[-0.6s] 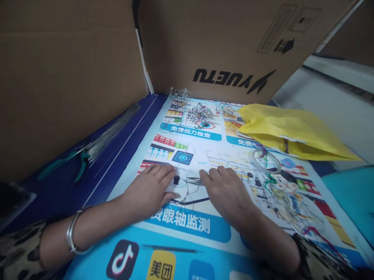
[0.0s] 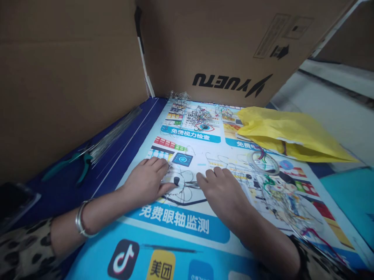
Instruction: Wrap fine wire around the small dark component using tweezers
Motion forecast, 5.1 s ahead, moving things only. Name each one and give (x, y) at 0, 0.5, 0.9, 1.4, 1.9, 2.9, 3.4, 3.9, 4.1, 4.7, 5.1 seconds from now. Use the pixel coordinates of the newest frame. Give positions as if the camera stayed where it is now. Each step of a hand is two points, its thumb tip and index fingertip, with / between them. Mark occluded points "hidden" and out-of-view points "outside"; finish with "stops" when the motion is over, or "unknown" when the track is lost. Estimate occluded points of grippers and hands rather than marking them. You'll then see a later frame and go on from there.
dark needle-nose pliers: (195, 185) (202, 167) (196, 163) (196, 164) (199, 163) (192, 170) (188, 176) (194, 170) (193, 171) (188, 180) (188, 180)
thin silver wire piece: (182, 180) (182, 180) (182, 180) (177, 174) (180, 165) (178, 171) (177, 176) (176, 167) (174, 168) (172, 172) (173, 173)
left hand: (176, 185)/(171, 168) (173, 181)/(172, 168) (173, 184)/(176, 172) (168, 177)/(175, 171) (164, 166)/(174, 160) (180, 170)/(180, 169) (180, 171)/(186, 168) (169, 157)/(169, 166) (167, 155)/(167, 163) (172, 159)/(168, 167) (172, 159)/(169, 169)
right hand: (208, 183)/(201, 177) (214, 169)/(208, 167) (205, 162)/(202, 163) (207, 164)/(204, 166) (210, 164)/(206, 166) (183, 177)/(184, 181) (177, 183)/(180, 189) (194, 171)/(191, 170) (199, 169)/(195, 166) (195, 175)/(190, 169) (194, 175)/(190, 169)

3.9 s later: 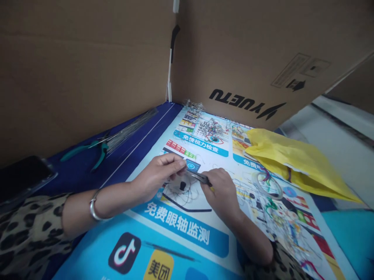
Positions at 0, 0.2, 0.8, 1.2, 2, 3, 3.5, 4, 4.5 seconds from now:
dark needle-nose pliers: (203, 179) (201, 180) (196, 187) (196, 187) (195, 189) (194, 185) (185, 190) stops
thin silver wire piece: (188, 173) (187, 173) (184, 177) (185, 177) (186, 179) (183, 176) (184, 179) stops
left hand: (186, 162)/(183, 170) (184, 160)/(182, 167) (187, 164)/(182, 171) (188, 165)/(182, 173) (188, 166)/(182, 173) (186, 162)/(180, 167) (188, 168)/(182, 174) (188, 171)/(184, 176) (189, 173)/(183, 179)
right hand: (203, 179)/(199, 178) (207, 178)/(204, 175) (204, 184)/(200, 177) (203, 184)/(200, 177) (201, 186)/(198, 180) (204, 183)/(200, 176) (195, 191)/(191, 179) stops

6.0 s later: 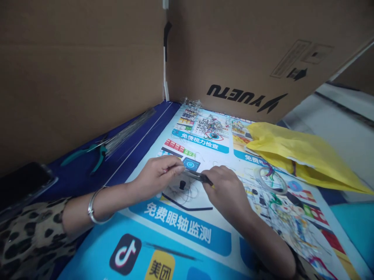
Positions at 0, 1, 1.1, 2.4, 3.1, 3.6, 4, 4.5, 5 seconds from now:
dark needle-nose pliers: (203, 178) (206, 173) (204, 174) (200, 175) (199, 179) (199, 179) (199, 178) (200, 178) (197, 182)
thin silver wire piece: (186, 170) (181, 165) (179, 167) (185, 171) (185, 174) stops
left hand: (183, 167)/(183, 174) (173, 162)/(174, 165) (173, 165)/(173, 168) (179, 164)/(178, 169) (178, 167)/(176, 172) stops
right hand: (204, 181)/(201, 179) (213, 174)/(208, 170) (212, 174)/(206, 171) (208, 173)/(204, 170) (207, 175)/(204, 173) (207, 175)/(203, 172) (208, 175)/(205, 171) (208, 174)/(204, 172) (206, 178)/(205, 177)

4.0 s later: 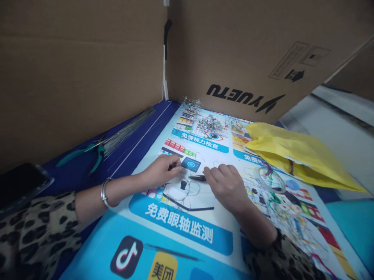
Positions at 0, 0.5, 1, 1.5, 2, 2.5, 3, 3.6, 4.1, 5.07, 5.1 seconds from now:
dark needle-nose pliers: (200, 178) (201, 178) (198, 182) (194, 186) (196, 186) (195, 185) (194, 187) (196, 184) (196, 176) (197, 180) (197, 180)
right hand: (209, 175)/(206, 171) (209, 174)/(205, 172) (207, 178)/(206, 177) (203, 181)/(201, 178) (206, 181)/(202, 178) (204, 182)/(202, 179) (203, 183)/(202, 182) (204, 179)/(202, 176) (204, 172)/(201, 171) (205, 177)/(203, 175) (205, 177)/(203, 175)

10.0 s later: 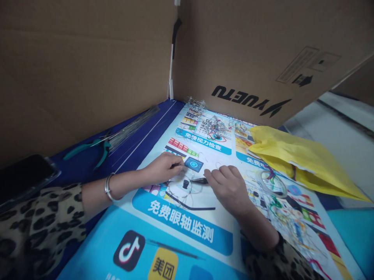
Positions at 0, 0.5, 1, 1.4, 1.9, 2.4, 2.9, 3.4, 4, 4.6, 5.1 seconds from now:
dark needle-nose pliers: (200, 180) (199, 181) (199, 183) (194, 183) (194, 185) (195, 183) (194, 185) (198, 183) (203, 177) (202, 177) (207, 192)
left hand: (181, 167)/(182, 172) (180, 167)/(181, 172) (180, 166)/(182, 172) (181, 167)/(180, 173) (179, 166)/(180, 172) (182, 167)/(180, 172) (180, 166)/(180, 173) (182, 169)/(183, 173) (182, 169)/(188, 170) (186, 171)/(186, 172) (186, 174)/(184, 176)
right hand: (210, 177)/(205, 173) (209, 177)/(206, 176) (209, 179)/(207, 178) (204, 181)/(202, 178) (204, 182)/(202, 181) (205, 181)/(203, 178) (203, 181)/(202, 182) (204, 177)/(201, 175) (211, 175)/(204, 173) (210, 176)/(204, 173) (213, 192)/(205, 173)

